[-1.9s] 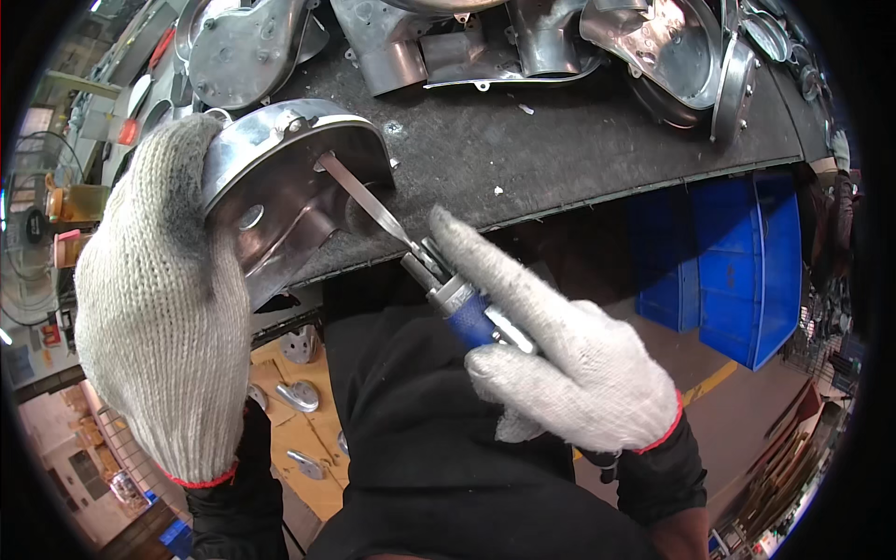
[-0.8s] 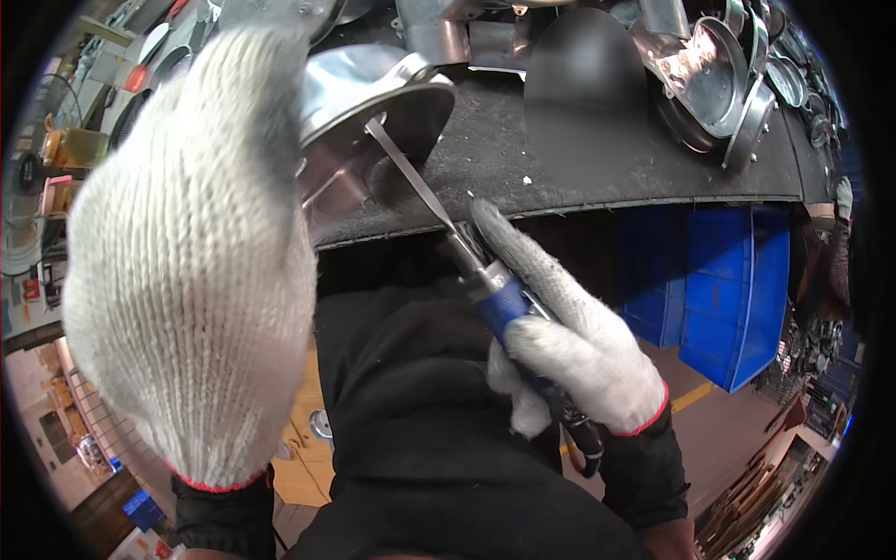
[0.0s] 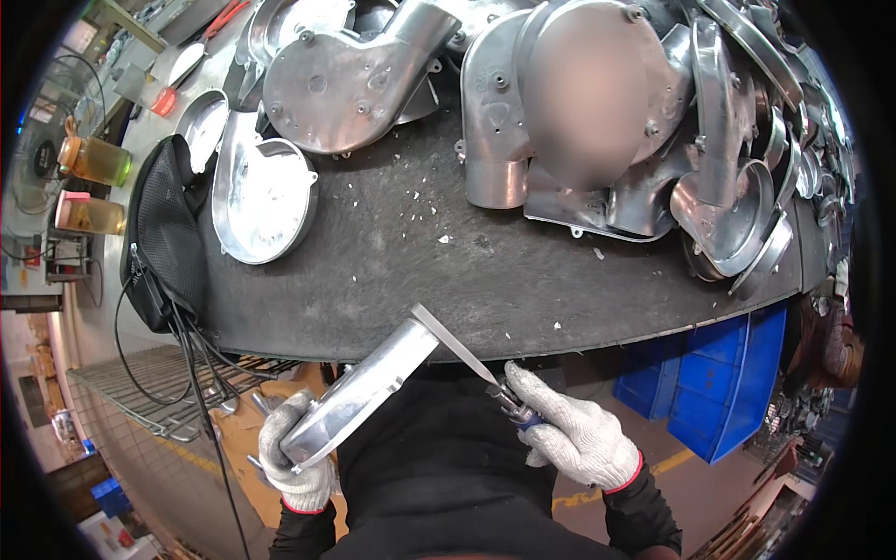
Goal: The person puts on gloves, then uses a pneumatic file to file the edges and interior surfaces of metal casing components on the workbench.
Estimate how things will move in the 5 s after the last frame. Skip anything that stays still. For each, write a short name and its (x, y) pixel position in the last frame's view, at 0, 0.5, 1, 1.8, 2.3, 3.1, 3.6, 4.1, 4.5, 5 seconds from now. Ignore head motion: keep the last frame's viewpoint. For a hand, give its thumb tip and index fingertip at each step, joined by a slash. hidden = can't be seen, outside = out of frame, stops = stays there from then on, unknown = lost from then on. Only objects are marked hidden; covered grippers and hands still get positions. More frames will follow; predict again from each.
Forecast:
silver metal casing: (358, 392) (361, 395) (360, 392) (362, 387) (364, 389) (369, 389) (366, 395) (375, 374) (359, 366) (365, 369)
blue pneumatic file: (518, 409) (521, 416) (521, 423) (507, 432) (507, 452) (535, 384) (532, 416) (522, 469) (512, 463) (510, 499)
left hand: (311, 433)/(289, 413) (309, 432)/(290, 415) (310, 429)/(288, 412) (301, 439)/(292, 409) (306, 440)/(294, 412) (300, 441)/(281, 414) (297, 442)/(283, 406) (320, 417)/(305, 362) (303, 407)/(289, 358) (304, 406)/(293, 350)
right hand: (535, 435)/(517, 372) (536, 440)/(520, 376) (531, 449)/(516, 382) (515, 463)/(500, 398) (531, 459)/(497, 408) (550, 447)/(538, 386) (539, 451)/(527, 386) (541, 505)/(531, 426) (525, 511)/(514, 435) (528, 536)/(500, 444)

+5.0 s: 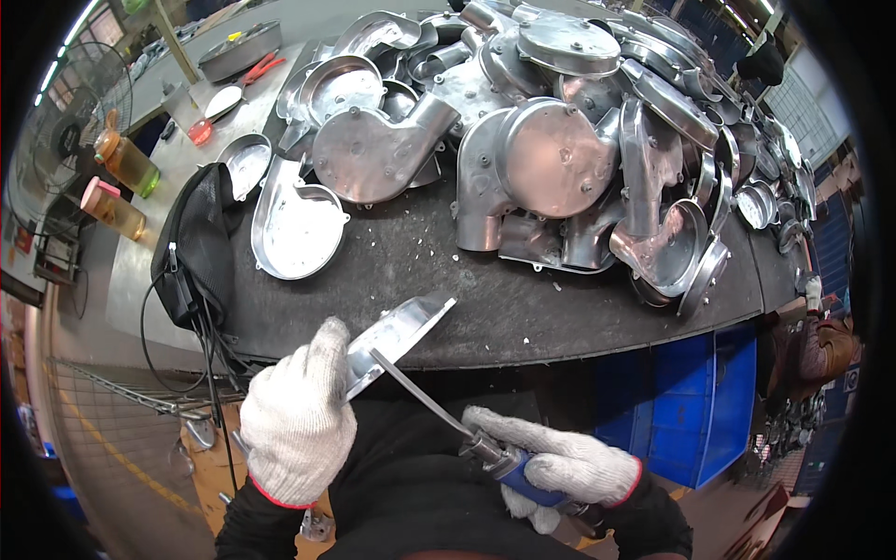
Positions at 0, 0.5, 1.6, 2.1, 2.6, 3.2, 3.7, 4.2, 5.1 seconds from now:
silver metal casing: (385, 347) (407, 335) (445, 307) (449, 304) (520, 297) (502, 321) (356, 333) (359, 338) (360, 340)
blue pneumatic file: (498, 458) (517, 446) (554, 448) (559, 415) (614, 373) (598, 346) (513, 360) (507, 359) (506, 390)
left hand: (328, 382)/(336, 324) (358, 358)/(367, 289) (377, 338)/(389, 285) (395, 322)/(397, 288) (459, 330)/(459, 269) (444, 355)/(447, 308) (335, 365)/(340, 342) (323, 382)/(325, 354) (302, 365)/(306, 337)
right hand: (518, 476)/(485, 422) (547, 459)/(501, 403) (575, 471)/(539, 408) (560, 474)/(553, 372) (604, 405)/(623, 328) (586, 382)/(608, 317) (504, 400)/(523, 334) (505, 400)/(527, 337) (523, 422)/(519, 351)

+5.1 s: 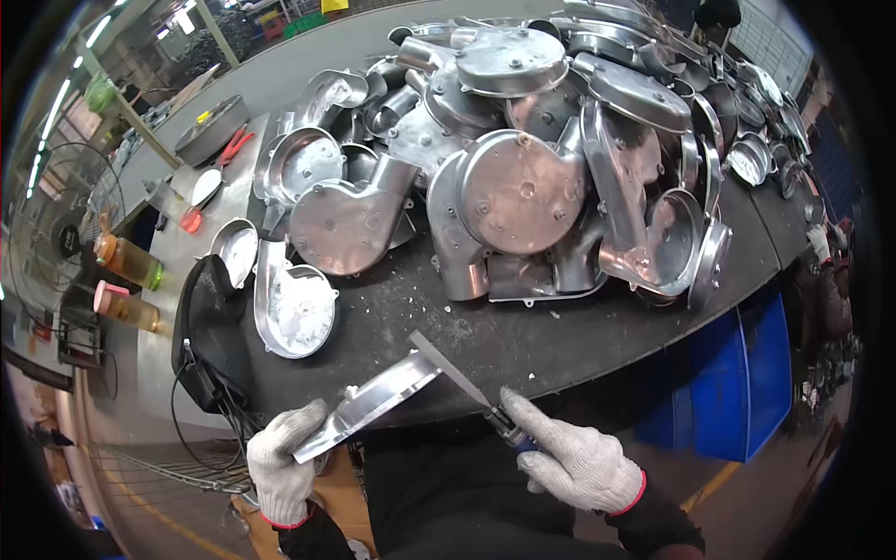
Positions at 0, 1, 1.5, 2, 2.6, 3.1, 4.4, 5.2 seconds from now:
silver metal casing: (371, 403) (372, 413) (386, 399) (384, 394) (389, 395) (408, 376) (437, 369) (416, 340)
blue pneumatic file: (512, 431) (503, 463) (517, 415) (557, 402) (537, 436) (502, 448) (521, 436) (584, 345)
left hand: (322, 434)/(320, 410) (322, 449)/(318, 424) (332, 439)/(331, 410) (329, 439)/(330, 410) (338, 444)/(336, 414) (344, 431)/(345, 409) (370, 400)/(356, 403) (335, 388)/(322, 374)
right hand: (533, 458)/(521, 391) (532, 467)/(482, 437) (551, 470)/(527, 411) (567, 452)/(541, 394) (552, 450)/(525, 403) (534, 490)/(499, 433) (509, 464)/(522, 385) (570, 379)/(599, 301)

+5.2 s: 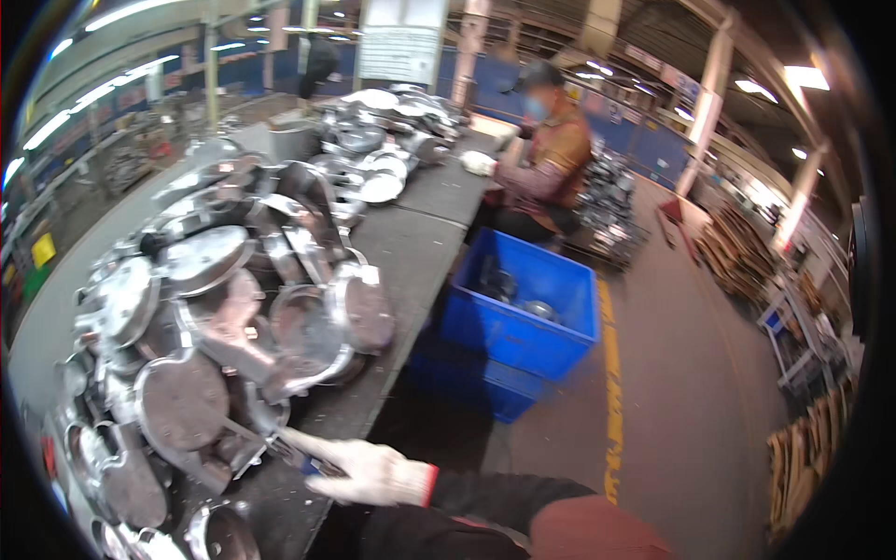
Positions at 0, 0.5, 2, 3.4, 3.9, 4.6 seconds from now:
silver metal casing: (221, 535) hidden (236, 551) outside outside outside
blue pneumatic file: (301, 461) (291, 433) (289, 428) (322, 530) (320, 546) (332, 547)
right hand: (315, 488)/(284, 426) (297, 456)/(282, 399) (301, 454)/(283, 399) (343, 545)/(301, 505) outside/(291, 515) outside/(297, 523)

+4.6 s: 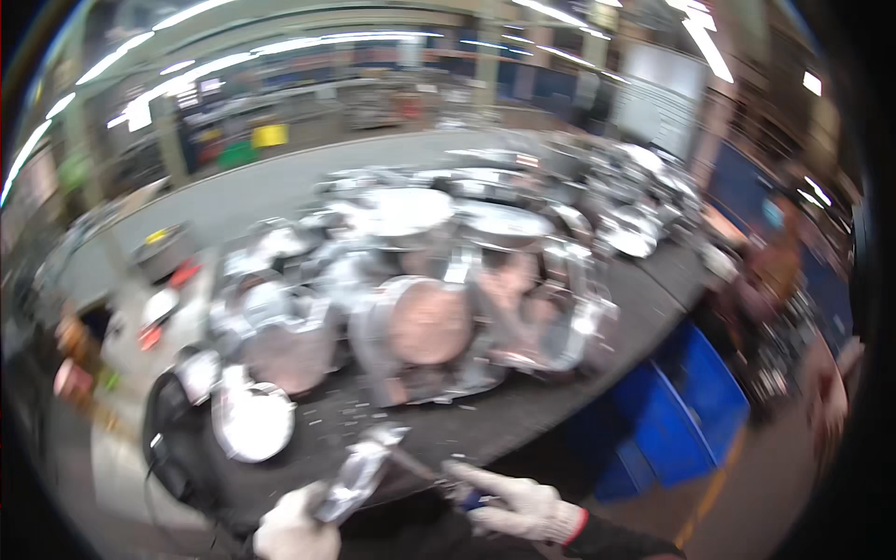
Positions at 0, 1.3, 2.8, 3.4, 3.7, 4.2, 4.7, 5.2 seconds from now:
silver metal casing: (358, 476) (377, 482) (382, 470) (374, 459) (346, 463) (375, 444) (363, 452) (373, 464)
blue pneumatic file: (465, 496) (475, 543) (480, 515) (488, 461) (509, 423) (427, 431) stops
left hand: (317, 506)/(319, 492) (338, 536)/(329, 502) (332, 521)/(330, 503) (321, 483)/(312, 480) (275, 512)/(277, 498) (297, 474)/(299, 465) (296, 473)/(298, 466) (333, 483)/(334, 470)
right hand: (471, 517)/(451, 462) (486, 554)/(455, 512) (480, 536)/(442, 506) (518, 477)/(491, 429) (444, 442)/(425, 424) (479, 536)/(468, 512) (454, 517)/(458, 513) outside

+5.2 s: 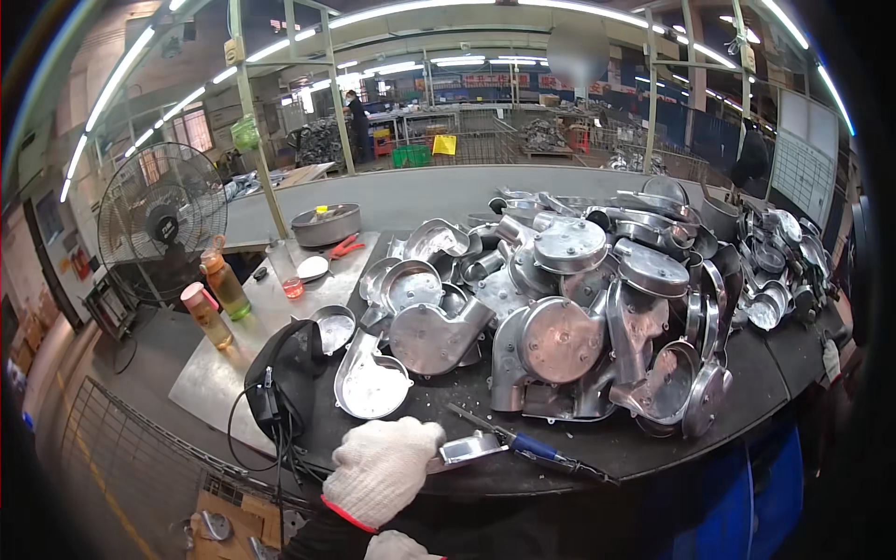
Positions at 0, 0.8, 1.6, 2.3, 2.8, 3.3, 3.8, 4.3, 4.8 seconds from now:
silver metal casing: (465, 449) (423, 457) (457, 457) (460, 461) (460, 455) (460, 457) (457, 463) (453, 467) (452, 468)
blue pneumatic file: (524, 442) (522, 443) (527, 517) (505, 548) (513, 539) (507, 536) (499, 559) outside outside
left hand: (421, 453)/(427, 443) (367, 456)/(375, 447) (390, 485)/(400, 466) (394, 499)/(402, 462) (397, 492)/(405, 461) (397, 490)/(400, 470) (390, 501)/(403, 463) (388, 502)/(395, 470) (391, 499)/(394, 474)
right hand: outside (552, 482)/(566, 441) (512, 559)/(537, 487) outside/(507, 524) outside/(518, 521) outside/(511, 529) outside/(486, 541) outside/(479, 540) outside/(458, 545)

